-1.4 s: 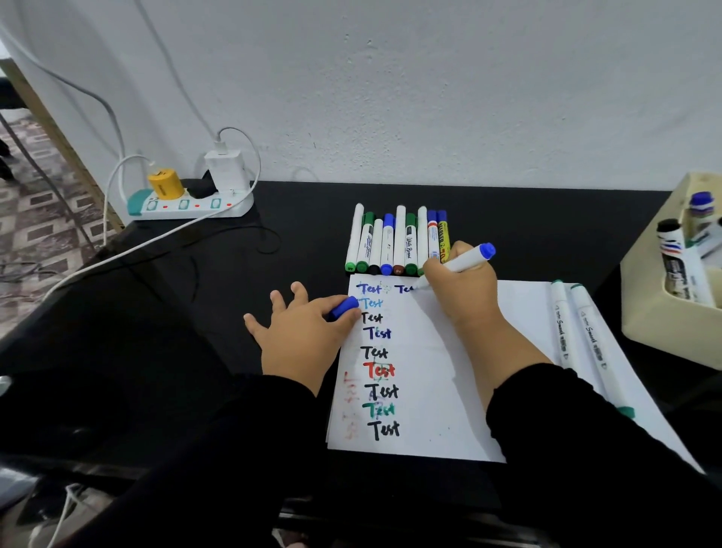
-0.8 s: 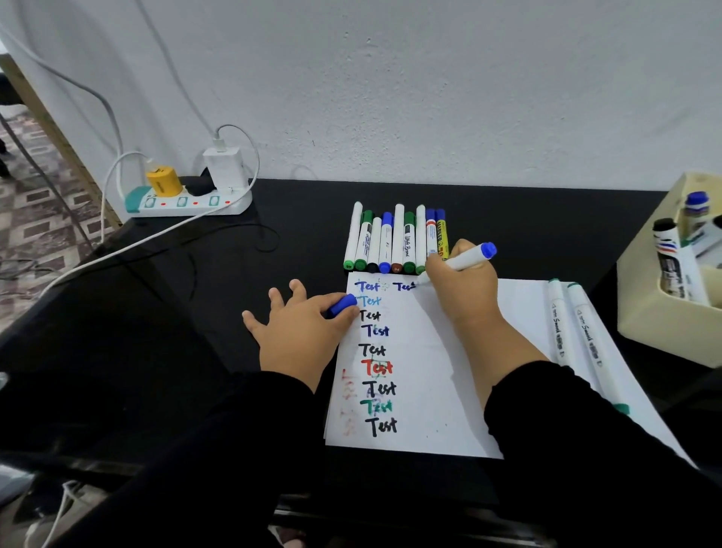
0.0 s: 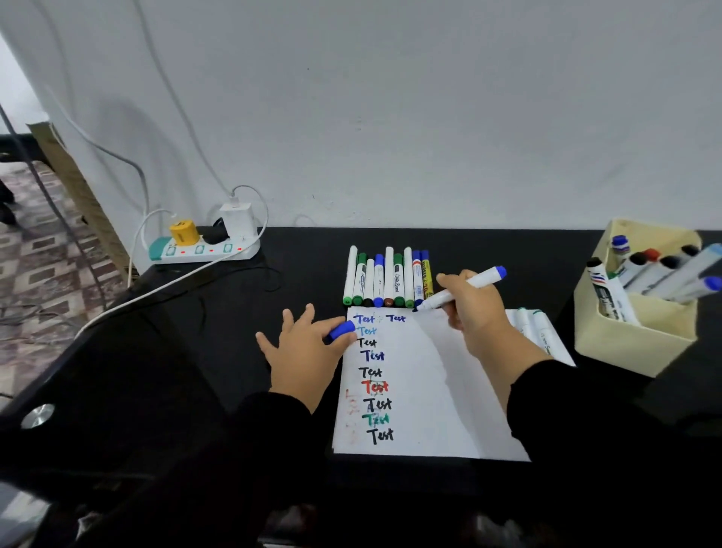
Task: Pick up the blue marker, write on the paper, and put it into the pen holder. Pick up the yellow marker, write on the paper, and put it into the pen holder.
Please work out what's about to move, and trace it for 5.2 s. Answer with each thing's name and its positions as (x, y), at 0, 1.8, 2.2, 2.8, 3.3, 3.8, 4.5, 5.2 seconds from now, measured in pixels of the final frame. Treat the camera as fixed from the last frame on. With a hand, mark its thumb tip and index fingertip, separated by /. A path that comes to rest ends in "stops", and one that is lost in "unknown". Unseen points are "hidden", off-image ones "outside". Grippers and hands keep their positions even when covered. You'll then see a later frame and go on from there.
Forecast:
white marker with blue ends: (463, 289) (586, 305) (600, 293) (619, 297) stops
yellow marker with blue cap: (426, 275) (426, 275) (426, 275) (426, 275) (426, 275) (427, 272) (450, 270) (438, 314)
left hand: (355, 329)/(344, 314) (363, 352)/(330, 325) (360, 354)/(331, 326) (361, 354)/(332, 326) (357, 352)/(332, 324) (359, 353)/(331, 323) (357, 354)/(331, 326) (409, 339)/(403, 317)
right hand: (438, 279)/(460, 291) (549, 305)/(603, 286) (570, 291)/(622, 290) (591, 290)/(628, 291) (501, 285)/(516, 278) (426, 286)/(435, 291) (466, 265)/(464, 283) (480, 281)/(474, 301)

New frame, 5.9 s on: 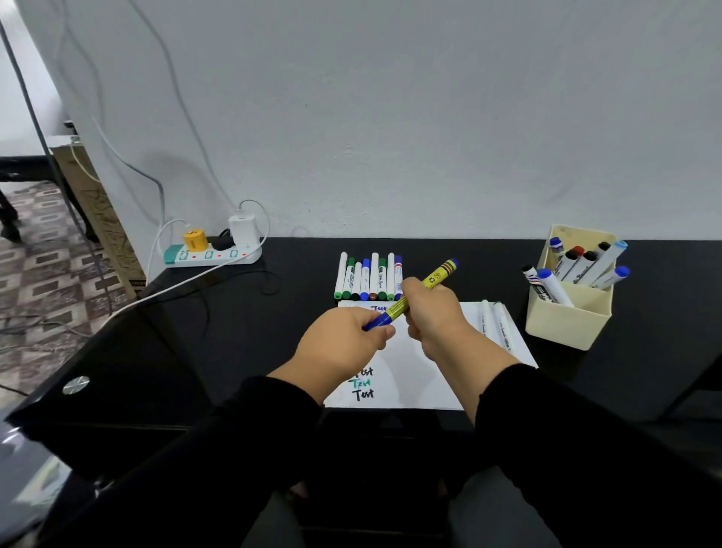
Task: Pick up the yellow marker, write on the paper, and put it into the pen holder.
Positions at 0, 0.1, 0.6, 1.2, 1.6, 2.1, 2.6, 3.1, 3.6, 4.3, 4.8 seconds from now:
yellow marker with blue cap: (412, 295) (407, 295) (387, 286) (420, 270) (415, 287) (409, 295) (414, 296) (418, 295) (420, 294) (437, 290) (443, 275)
left hand: (391, 320)/(384, 326) (386, 321)/(384, 332) (370, 307)/(370, 319) (348, 310)/(345, 312) (346, 324)/(335, 315) (346, 324)/(335, 314) (346, 326)/(336, 315) (345, 326)/(334, 315) (345, 326)/(334, 315) (345, 326)/(335, 315) (377, 307)/(375, 292)
right hand: (405, 286)/(403, 297) (399, 287)/(392, 296) (380, 281)/(379, 287) (395, 259)/(398, 271) (393, 280)/(409, 291) (388, 289)/(403, 301) (395, 296)/(404, 300) (400, 294)/(410, 300) (403, 294)/(415, 299) (422, 291)/(432, 294) (418, 271)/(436, 281)

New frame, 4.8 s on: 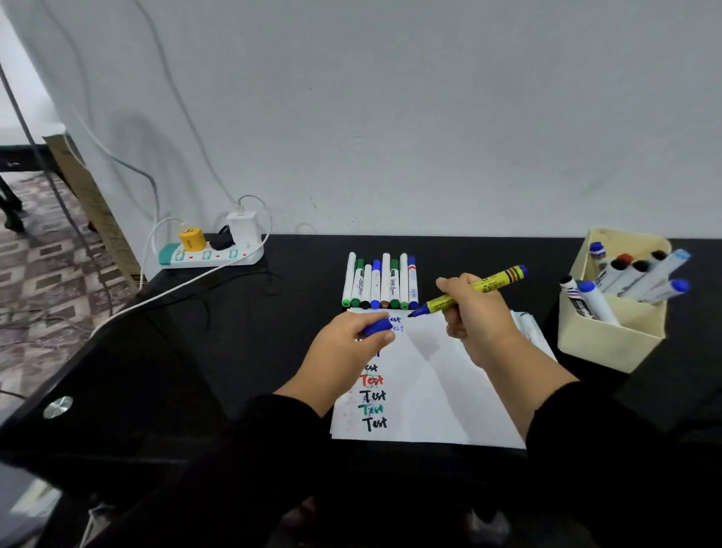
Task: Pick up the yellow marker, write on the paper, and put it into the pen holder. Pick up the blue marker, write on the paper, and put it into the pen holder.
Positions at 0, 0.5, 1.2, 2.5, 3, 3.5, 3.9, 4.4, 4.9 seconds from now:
yellow marker with blue cap: (470, 290) (481, 293) (474, 302) (573, 306) (578, 293) stops
white and blue marker with red band: (413, 282) (413, 282) (413, 282) (413, 282) (413, 282) (413, 282) (413, 282) (416, 274) (447, 279)
left hand: (391, 325)/(388, 305) (424, 323)/(426, 333) (410, 313)/(415, 314) (352, 355)/(323, 329) stops
right hand: (438, 282)/(461, 296) (438, 284)/(473, 301) (436, 308)/(450, 307) (554, 314)/(590, 296) unknown

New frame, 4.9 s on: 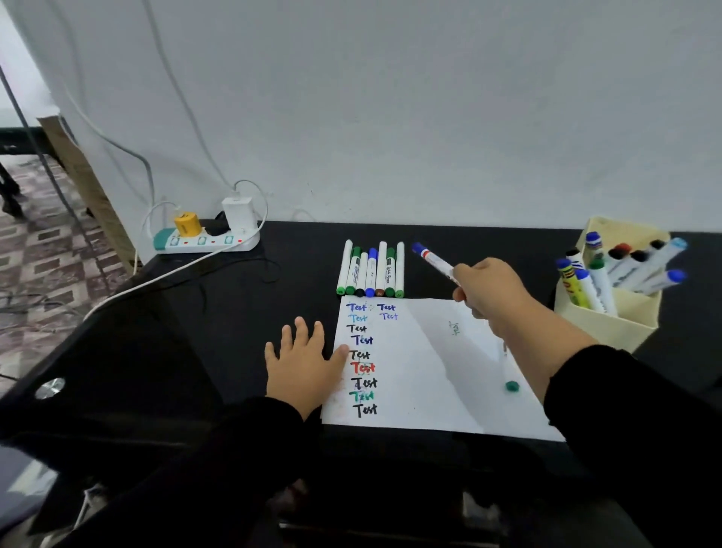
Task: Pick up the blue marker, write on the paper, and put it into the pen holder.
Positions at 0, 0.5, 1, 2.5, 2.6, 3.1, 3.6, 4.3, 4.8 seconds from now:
white and blue marker with red band: (442, 267) (438, 287) (444, 281) (441, 275) (437, 283) (431, 302) (423, 306) (433, 305) (437, 305)
left hand: (343, 341)/(316, 317) (410, 308)/(403, 283) (415, 315)/(407, 323) (337, 314)/(334, 314) (341, 324)/(333, 316) (344, 332)/(339, 318) stops
right hand: (461, 272)/(453, 288) (484, 248)/(490, 257) (430, 270)/(425, 289) (403, 273)/(408, 279) (402, 278)/(413, 286) (401, 290)/(406, 300) (393, 299)/(411, 311) (410, 305)/(423, 310) (416, 306)/(427, 310)

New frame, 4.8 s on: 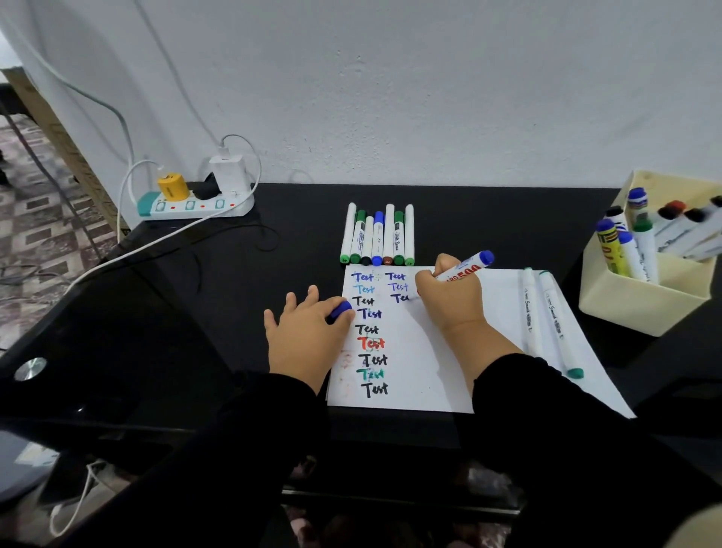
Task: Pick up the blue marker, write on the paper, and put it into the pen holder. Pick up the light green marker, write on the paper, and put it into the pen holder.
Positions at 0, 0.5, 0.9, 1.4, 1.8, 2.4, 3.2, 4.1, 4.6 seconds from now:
white and blue marker with red band: (453, 275) (459, 273) (467, 269) (489, 261) (531, 248) (521, 248) (525, 255) hidden hidden
left hand: (350, 305)/(341, 290) (351, 305)/(341, 289) (350, 305)/(343, 290) (341, 291)/(333, 274) (408, 292)/(401, 278) (423, 264)/(435, 285) (398, 250)/(385, 240) (364, 319)/(343, 289) (364, 319)/(343, 289)
right hand: (428, 276)/(443, 281) (433, 269)/(444, 278) (438, 272)/(451, 277) (439, 249)/(455, 266) (469, 218)/(472, 245) (458, 240)/(463, 251) (490, 218)/(467, 244) unknown

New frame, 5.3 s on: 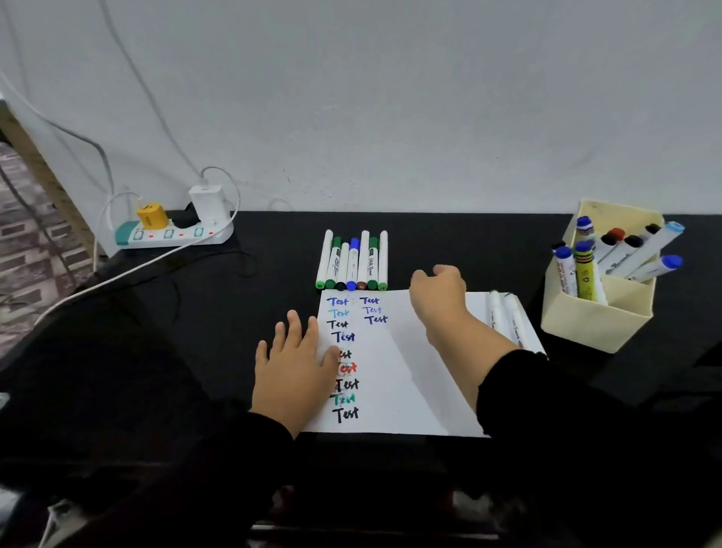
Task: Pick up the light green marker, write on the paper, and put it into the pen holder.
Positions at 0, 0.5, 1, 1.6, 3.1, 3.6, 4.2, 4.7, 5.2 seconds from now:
white marker with light green ends: (382, 260) (380, 256) (406, 251) (432, 302) (455, 291) (441, 287) (422, 302) stops
left hand: (333, 338)/(310, 308) (331, 340)/(312, 309) (331, 341)/(311, 311) (380, 334)/(353, 275) (351, 330)/(353, 344) (323, 332)/(319, 319) (319, 334)/(319, 324) stops
right hand: (422, 274)/(436, 265) (383, 272)/(388, 274) (414, 257)/(416, 260) (472, 278)/(461, 293) (436, 281)/(447, 292) (400, 285)/(409, 290) (393, 294)/(409, 312) (398, 303)/(411, 312) (402, 306)/(414, 313)

